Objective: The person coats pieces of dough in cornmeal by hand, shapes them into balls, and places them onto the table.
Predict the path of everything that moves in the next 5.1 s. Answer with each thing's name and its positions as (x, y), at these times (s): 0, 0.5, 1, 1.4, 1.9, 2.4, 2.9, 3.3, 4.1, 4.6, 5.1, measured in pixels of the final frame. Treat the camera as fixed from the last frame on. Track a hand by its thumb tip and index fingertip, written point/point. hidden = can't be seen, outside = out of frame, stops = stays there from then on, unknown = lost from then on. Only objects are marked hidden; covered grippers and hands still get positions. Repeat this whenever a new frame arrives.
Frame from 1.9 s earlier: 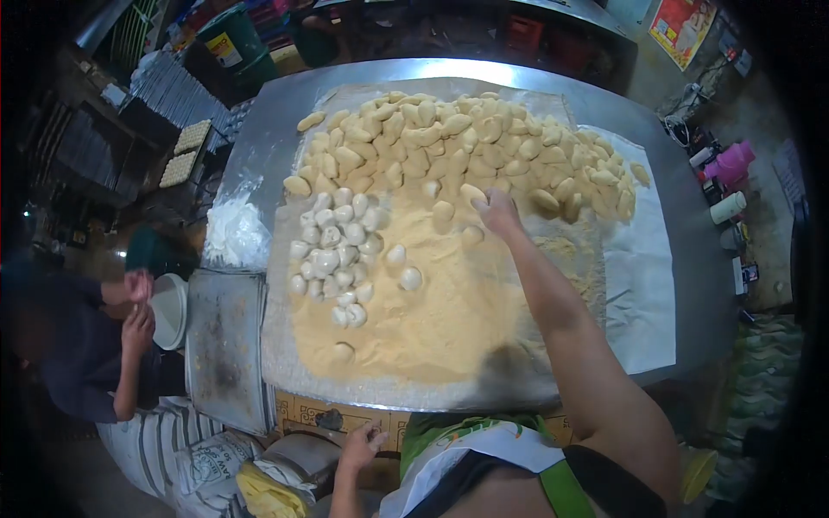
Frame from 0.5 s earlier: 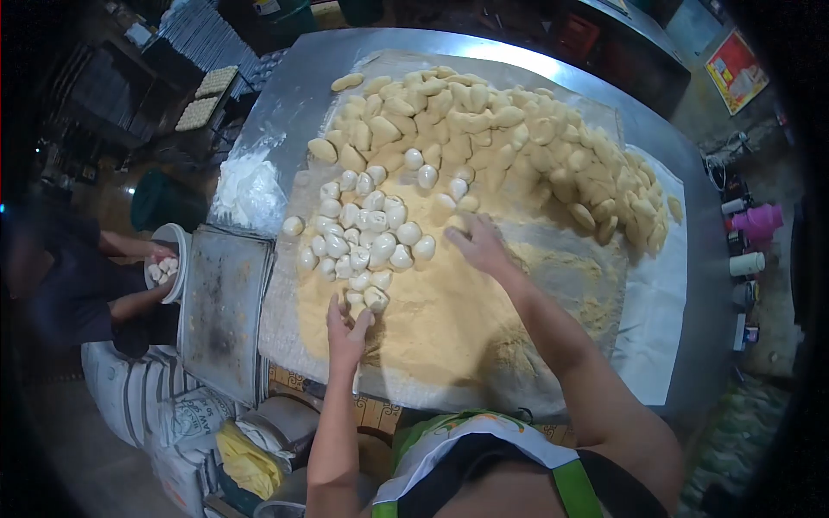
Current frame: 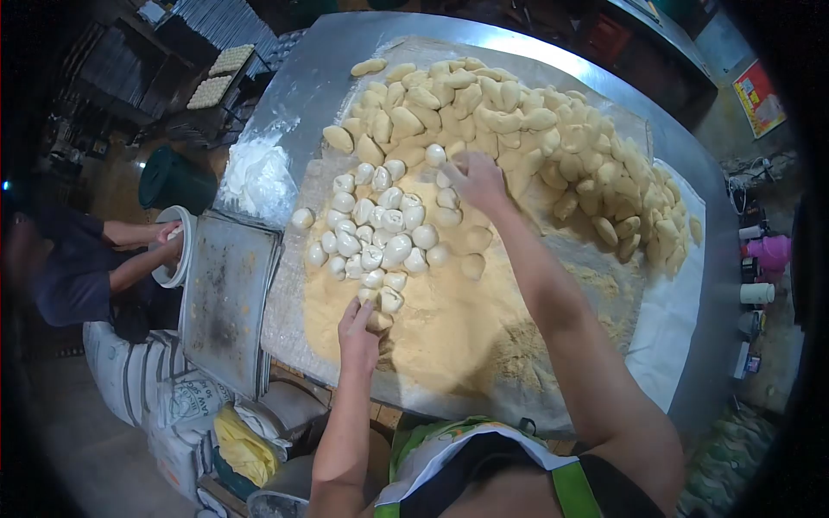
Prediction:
bunch of dough balls: (392, 249) (452, 259) (477, 252) (519, 276) (533, 293) (552, 290) (554, 271) (591, 305) (648, 333) stops
left hand: (371, 303)/(369, 288) (441, 265)/(396, 228) (480, 276)/(439, 243) (502, 322)/(468, 266) (533, 355)/(514, 291) (520, 316)/(546, 247) (533, 298)/(556, 250) (593, 323)/(617, 293) (501, 324)/(510, 301) (395, 351)/(383, 322) (398, 286)/(365, 263)
right hand: (436, 185)/(445, 171) (455, 224)/(445, 208) (466, 194)/(472, 183) (511, 235)/(509, 227) (560, 303)/(566, 274) (543, 339)/(596, 299) (560, 308)/(588, 265) (608, 316)/(618, 298) (568, 255)/(588, 236) (434, 168)/(440, 157) (383, 237)/(399, 213)

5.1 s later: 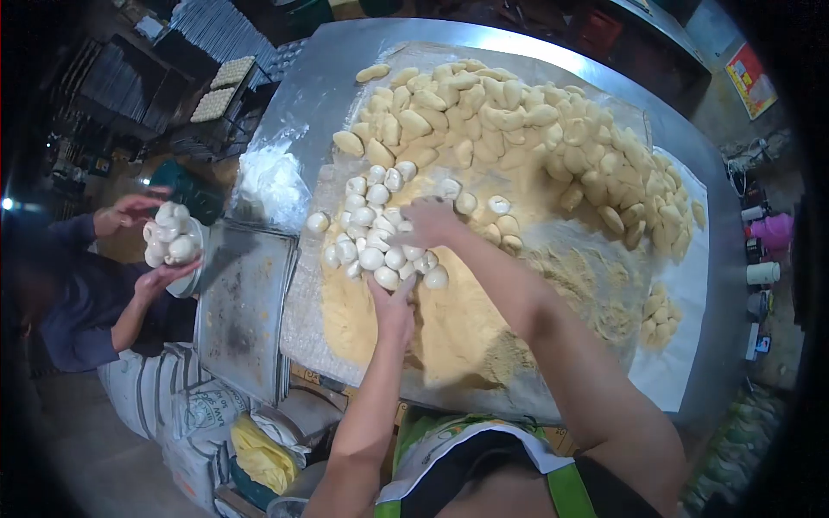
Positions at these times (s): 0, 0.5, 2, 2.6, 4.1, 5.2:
bunch of dough balls: (398, 253) (489, 269) (518, 261) (536, 273) (596, 298) (635, 335)
left hand: (417, 282)/(383, 262) (511, 295)/(466, 259) (546, 277)/(498, 224) (537, 298)/(516, 241) (578, 327)/(610, 287) (567, 372)/(594, 354)
right hand: (399, 236)/(412, 213) (505, 231)/(508, 228) (524, 216)/(514, 214) (575, 257)/(575, 261) (590, 338)/(631, 305) (694, 366)/(703, 367)

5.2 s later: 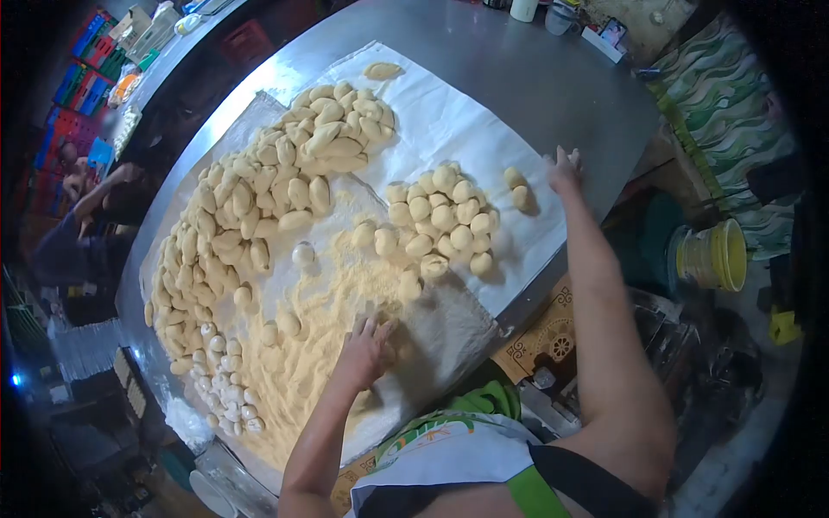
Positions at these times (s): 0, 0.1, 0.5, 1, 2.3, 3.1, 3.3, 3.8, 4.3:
left hand: (387, 358)/(392, 321) (387, 358)/(389, 323) (389, 339)/(389, 310) (373, 330)/(345, 292) (301, 406)/(290, 390) (277, 439)/(259, 439) (253, 419)/(238, 420) (243, 433)/(235, 435) (214, 404)/(200, 389)
right hand: (554, 157)/(566, 142) (560, 158)/(569, 148) (478, 194)/(483, 180) (369, 236)/(366, 221) (369, 242)/(364, 237) (296, 401)/(266, 382) (257, 389)/(236, 368) (204, 373)/(205, 352) (214, 383)/(218, 365)

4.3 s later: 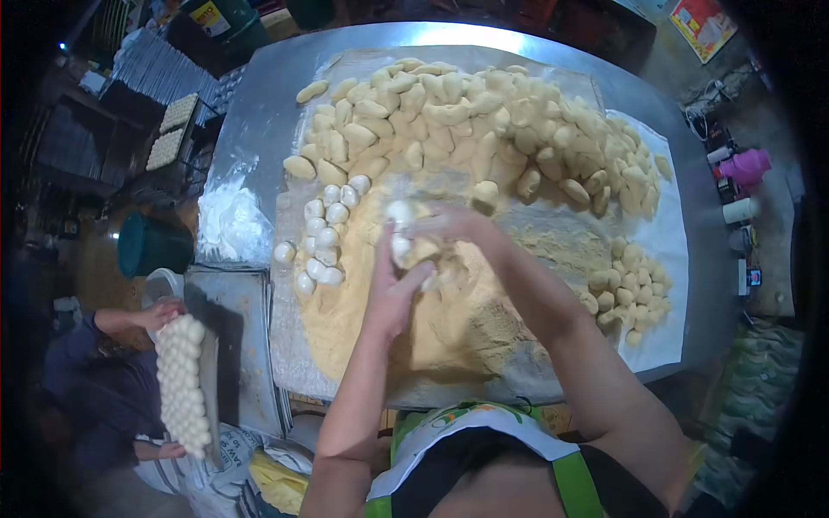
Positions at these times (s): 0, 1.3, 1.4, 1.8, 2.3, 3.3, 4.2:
bunch of dough balls: (421, 249) (424, 246) (439, 229) (491, 244) (515, 269) (603, 272) (603, 272)
handful of coated dough balls: hidden hidden hidden hidden hidden (517, 338) (502, 315)
left hand: (423, 265)/(385, 226) (429, 238)/(401, 211) (442, 255)/(406, 219) (511, 284)/(480, 218) (504, 286)/(514, 221) (508, 230)/(490, 188) (496, 323)/(520, 299)
right hand: (405, 236)/(405, 219) (398, 207)/(395, 203) (429, 193)/(422, 200) (512, 233)/(505, 216) (551, 300)/(572, 257) (560, 262)/(564, 246) (524, 328)/(542, 300)

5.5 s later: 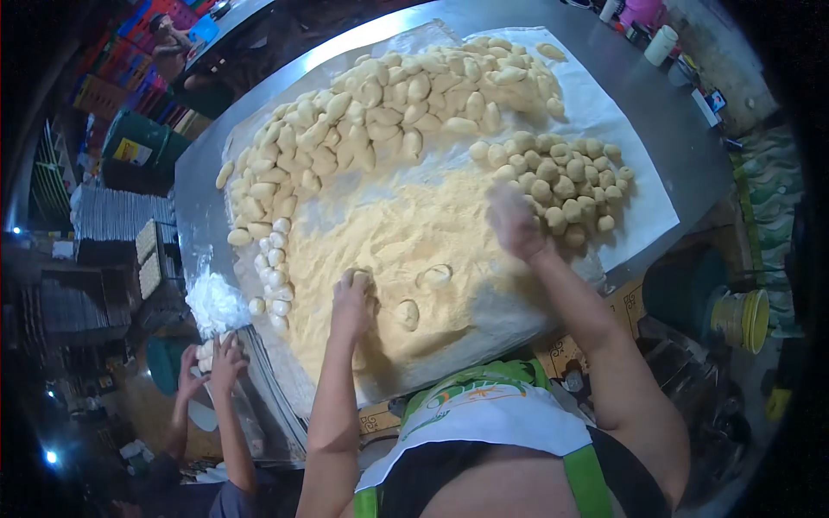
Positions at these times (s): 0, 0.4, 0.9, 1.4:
handful of coated dough balls: (359, 281) (400, 301) (390, 290) (549, 230)
left hand: (373, 302)/(365, 272) (403, 323)/(409, 295) (406, 300)/(396, 279) (500, 248)/(498, 243)
right hand: (488, 218)/(490, 189) (379, 232)/(389, 204) (439, 291)/(441, 262) (536, 250)/(547, 219)

